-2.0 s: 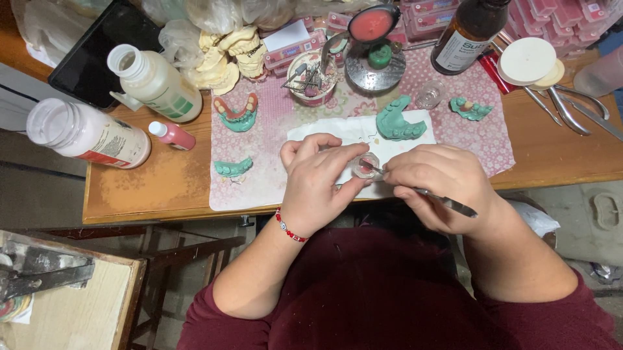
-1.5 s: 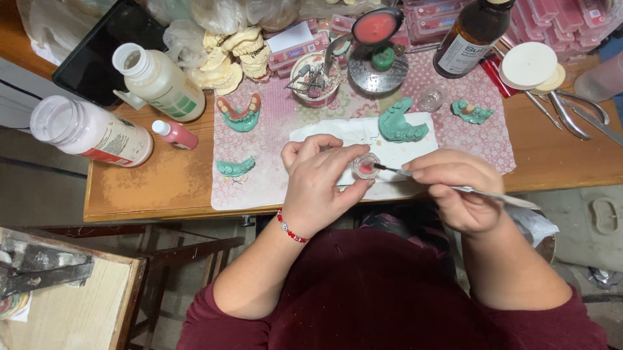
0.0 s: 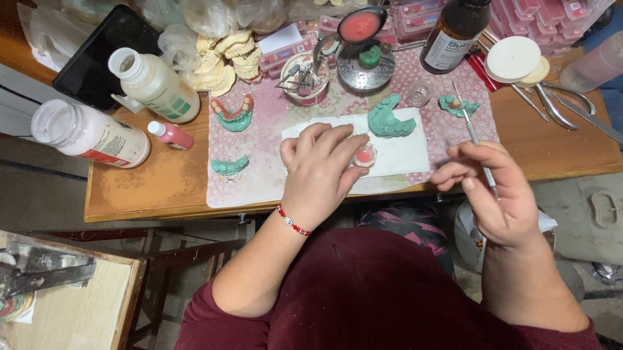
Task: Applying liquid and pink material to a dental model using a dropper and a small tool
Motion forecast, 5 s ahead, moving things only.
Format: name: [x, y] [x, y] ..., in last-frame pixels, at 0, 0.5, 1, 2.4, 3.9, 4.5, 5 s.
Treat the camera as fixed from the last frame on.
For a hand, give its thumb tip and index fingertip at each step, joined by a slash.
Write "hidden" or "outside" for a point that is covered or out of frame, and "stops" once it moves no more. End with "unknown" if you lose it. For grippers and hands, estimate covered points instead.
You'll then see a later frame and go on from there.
metal dental spatula: [477, 144] [452, 180] [332, 189] [465, 184] [427, 169] [391, 155] [422, 153]
white plastic bottle with green label: [158, 87] [158, 87] [158, 87] [158, 87] [310, 127] [346, 152] [311, 144]
left hand: [368, 165]/[364, 139] [274, 186]/[266, 174] [309, 206]/[298, 181] [170, 112]/[103, 87] [328, 149]/[303, 111] [340, 153]/[354, 135] [313, 152]/[309, 122]
right hand: [468, 180]/[468, 150] [452, 200]/[437, 155] [337, 202]/[331, 189] [493, 213]/[466, 207] [461, 173]/[449, 169] [406, 146]/[397, 152] [444, 148]/[434, 150]

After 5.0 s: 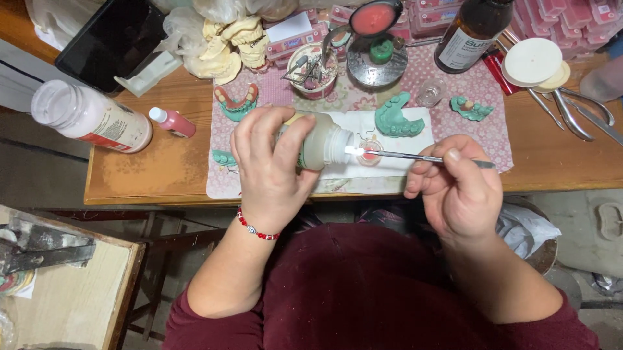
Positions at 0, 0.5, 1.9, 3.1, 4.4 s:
metal dental spatula: [424, 157] [434, 160] [440, 159] [481, 160] [416, 193]
white plastic bottle with green label: [310, 142] [316, 142] [240, 109] [149, 69] [149, 69]
left hand: [312, 149]/[308, 118] [316, 151]/[315, 121] [266, 133]/[215, 78] [372, 175]/[362, 138] [367, 167]/[368, 145]
right hand: [448, 154]/[438, 155] [463, 158]/[451, 160] [489, 216]/[463, 188] [455, 155]/[453, 143] [395, 183]/[391, 179]

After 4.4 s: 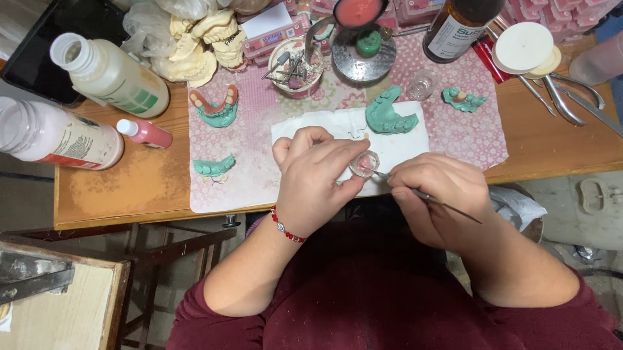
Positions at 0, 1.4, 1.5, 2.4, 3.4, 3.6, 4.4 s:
metal dental spatula: [424, 196] [423, 201] [429, 198] [424, 207] [432, 199] [432, 203] [447, 202]
right hand: [402, 187]/[396, 183] [402, 194]/[394, 189] [406, 191]/[398, 185] [399, 199]/[392, 199] [403, 191]/[398, 190] [404, 196]/[397, 193] [432, 202]/[420, 193]

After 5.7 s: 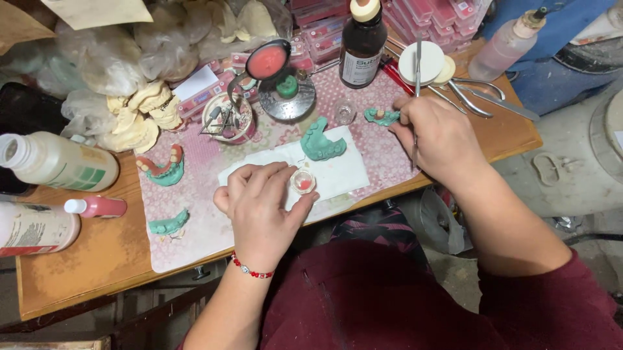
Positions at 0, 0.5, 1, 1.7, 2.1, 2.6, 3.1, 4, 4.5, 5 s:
metal dental spatula: [417, 102] [441, 123] [390, 219] [347, 230] [345, 212] [395, 194] [405, 154] [375, 164] [366, 190] [366, 195]
small green dental model with pink patch and teeth: [383, 117] [386, 142] [301, 249] [265, 266] [270, 255] [270, 236] [275, 209] [305, 240] stops
left hand: [312, 190]/[296, 169] [320, 205]/[289, 169] [308, 289]/[301, 219] [272, 305]/[275, 220] [285, 289]/[278, 214] [286, 269]/[274, 205] [289, 245]/[273, 183] [307, 273]/[315, 224] [310, 269]/[314, 225] [310, 268]/[314, 225]
right hand: [394, 120]/[407, 121] [399, 144]/[418, 162] [332, 239]/[357, 255] [291, 249]/[314, 268] [291, 240]/[317, 255] [383, 193]/[380, 163] [384, 155]/[377, 151] [355, 166]/[349, 164] [334, 190]/[330, 184] [338, 197]/[330, 190]

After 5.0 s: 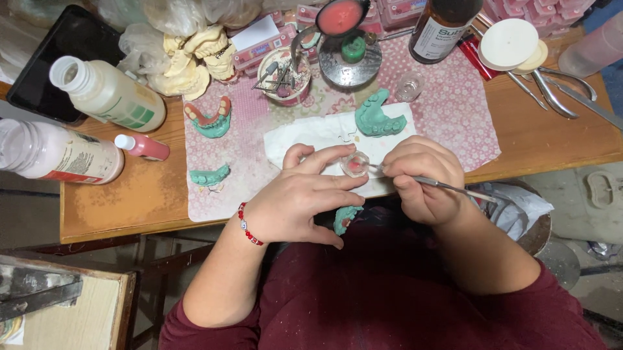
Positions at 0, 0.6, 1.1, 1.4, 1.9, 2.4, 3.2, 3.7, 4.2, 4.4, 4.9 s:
metal dental spatula: [430, 182] [432, 177] [436, 178] [436, 176] [441, 174] [438, 172] [438, 172] [434, 174] [424, 176] [424, 179] [438, 178]
right hand: [399, 179]/[388, 171] [405, 176]/[395, 168] [412, 174]/[401, 167] [412, 174]/[400, 167] [416, 169]/[406, 165] [417, 167]/[409, 162] [413, 166]/[405, 161] [408, 170]/[398, 164] [397, 173]/[391, 166] [396, 176]/[390, 170] [413, 175]/[401, 168]

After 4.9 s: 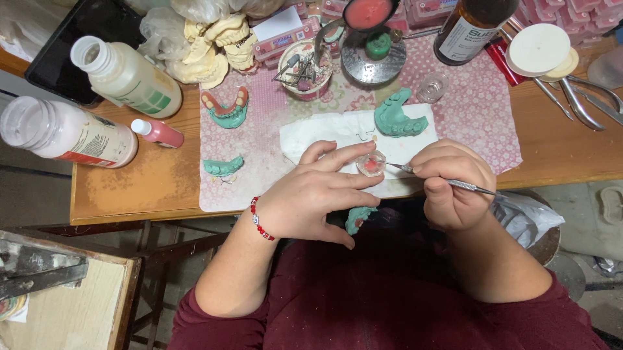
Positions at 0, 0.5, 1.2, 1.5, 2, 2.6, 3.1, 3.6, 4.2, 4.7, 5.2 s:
metal dental spatula: [459, 184] [461, 186] [463, 188] [463, 189] [441, 187] [444, 187] [441, 196] [454, 203] [469, 195] [451, 198] [448, 202]
right hand: [434, 179]/[420, 170] [438, 182]/[424, 171] [441, 187]/[428, 172] [439, 186]/[426, 174] [416, 182]/[407, 174] [414, 180]/[408, 174] [412, 187]/[410, 182] [429, 198]/[421, 182] [457, 197]/[439, 177] [427, 188]/[417, 182] [425, 194]/[418, 186]

